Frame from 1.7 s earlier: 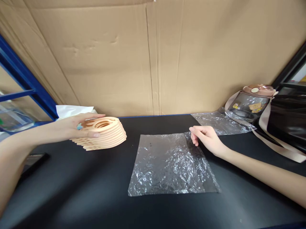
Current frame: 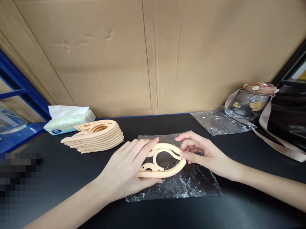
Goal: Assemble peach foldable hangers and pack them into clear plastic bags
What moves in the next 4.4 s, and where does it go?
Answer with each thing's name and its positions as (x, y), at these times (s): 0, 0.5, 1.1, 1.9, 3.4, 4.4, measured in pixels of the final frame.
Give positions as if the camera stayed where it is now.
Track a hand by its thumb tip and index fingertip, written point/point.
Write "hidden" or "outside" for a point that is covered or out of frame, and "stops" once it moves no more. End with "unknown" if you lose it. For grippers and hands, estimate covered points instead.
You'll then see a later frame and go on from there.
peach foldable hanger: (161, 160) (164, 149) (174, 163) (201, 132) (177, 147) (161, 146)
left hand: (161, 178)/(159, 141) (151, 163)/(151, 138) (164, 178)/(162, 149) (133, 147)/(145, 131) (136, 146)/(146, 137) (150, 158)/(149, 135)
right hand: (180, 155)/(176, 143) (184, 140)/(181, 134) (177, 180)/(168, 151) (206, 142)/(194, 123) (191, 153)/(182, 135) (181, 145)/(179, 136)

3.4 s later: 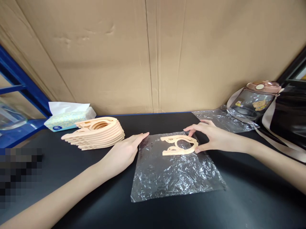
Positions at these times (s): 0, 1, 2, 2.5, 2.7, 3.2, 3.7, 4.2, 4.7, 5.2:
peach foldable hanger: (179, 145) (163, 144) (157, 145) stops
peach foldable hanger: (96, 123) (96, 123) (96, 123) (96, 123) (96, 123) (96, 123) (153, 145) (165, 151) (176, 152) (190, 142)
left hand: (137, 143)/(147, 134) (151, 156)/(150, 133) (151, 156)/(150, 133) (121, 126)/(119, 103) (104, 130)/(105, 112) (99, 134)/(98, 116) (157, 159)/(151, 129) (160, 166)/(157, 137) (161, 165)/(159, 141) (148, 196)/(161, 139)
right hand: (193, 152)/(184, 133) (183, 144)/(181, 134) (194, 146)/(177, 135) (199, 131)/(190, 127) (198, 131)/(190, 128) (197, 131)/(188, 130) (188, 145)/(182, 135) (184, 149)/(176, 137) (182, 169)/(175, 135) (194, 153)/(182, 131)

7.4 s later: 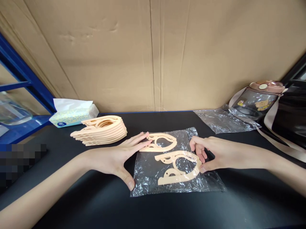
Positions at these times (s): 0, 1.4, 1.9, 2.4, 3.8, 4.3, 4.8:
peach foldable hanger: (178, 167) (167, 167) (165, 167) (162, 166) stops
peach foldable hanger: (102, 122) (102, 122) (102, 122) (102, 122) (102, 122) (100, 123) (132, 121)
left hand: (134, 191)/(152, 140) (140, 190)/(152, 140) (141, 186)/(153, 140) (142, 186)/(152, 140) (123, 123)/(120, 103) (102, 129)/(105, 118) (134, 133)/(126, 111)
right hand: (200, 172)/(195, 156) (187, 179)/(194, 173) (189, 168)/(191, 164) (182, 164)/(184, 162) (191, 133)/(197, 134) (191, 135)/(193, 135) (193, 134)/(191, 132)

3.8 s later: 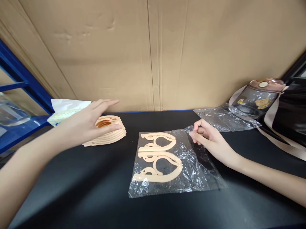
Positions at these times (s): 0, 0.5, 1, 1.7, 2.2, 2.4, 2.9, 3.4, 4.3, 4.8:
peach foldable hanger: (105, 121) (98, 123) (130, 121) (162, 153) (165, 142) (164, 143) (165, 142) (173, 149) (204, 142) (195, 136)
clear plastic bag: (173, 162) (173, 162) (173, 162) (173, 162) (173, 162) (173, 162) (173, 162) (173, 162) (173, 162) (183, 170)
left hand: (121, 123)/(117, 103) (99, 129)/(102, 118) (132, 133)/(124, 111) (159, 165)/(161, 136) (156, 157)/(153, 127) (154, 158)/(153, 128) (153, 153)/(151, 127) (161, 162)/(158, 136) (139, 142)/(148, 134) (138, 142)/(153, 142)
right hand: (190, 132)/(196, 133) (190, 135)/(192, 134) (192, 133)/(190, 132) (183, 154)/(185, 160) (187, 141)/(185, 150) (186, 141)/(185, 149) (186, 140)/(186, 150) (181, 166)/(177, 133) (211, 151)/(196, 134) (201, 146)/(192, 129)

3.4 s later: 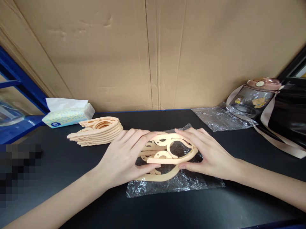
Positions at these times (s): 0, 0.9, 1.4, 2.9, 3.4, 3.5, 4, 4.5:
peach foldable hanger: (171, 149) (202, 141) (192, 136) (169, 146) (165, 149) (164, 149) stops
clear plastic bag: (172, 163) (171, 161) (180, 169) (186, 174) (186, 174) (185, 173) stops
left hand: (159, 161)/(157, 135) (137, 141)/(147, 134) (136, 142)/(151, 141) (144, 144)/(150, 142) (144, 145)/(149, 145) (144, 144)/(150, 145) (144, 143)/(149, 142) (142, 141)/(149, 140)
right hand: (179, 165)/(175, 132) (208, 150)/(194, 133) (199, 145)/(190, 128) (185, 153)/(184, 139) (180, 154)/(177, 141) (179, 155)/(176, 141) (177, 155)/(177, 143) (175, 153)/(180, 145)

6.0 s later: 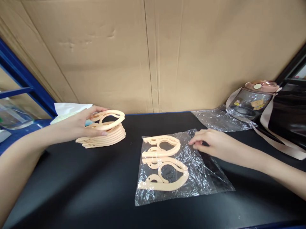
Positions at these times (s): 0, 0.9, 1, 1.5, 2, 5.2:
peach foldable hanger: (105, 120) (163, 155) (163, 155) (163, 157) (163, 155) (200, 146)
left hand: (111, 129)/(110, 112) (162, 177)/(161, 135) (162, 179)/(161, 134) (160, 181)/(161, 132) (156, 176)/(158, 139) (139, 189)/(159, 148)
right hand: (193, 145)/(189, 146) (180, 155)/(184, 163) (179, 154)/(184, 163) (180, 158)/(185, 165) (182, 157)/(184, 162) (203, 151)/(190, 135)

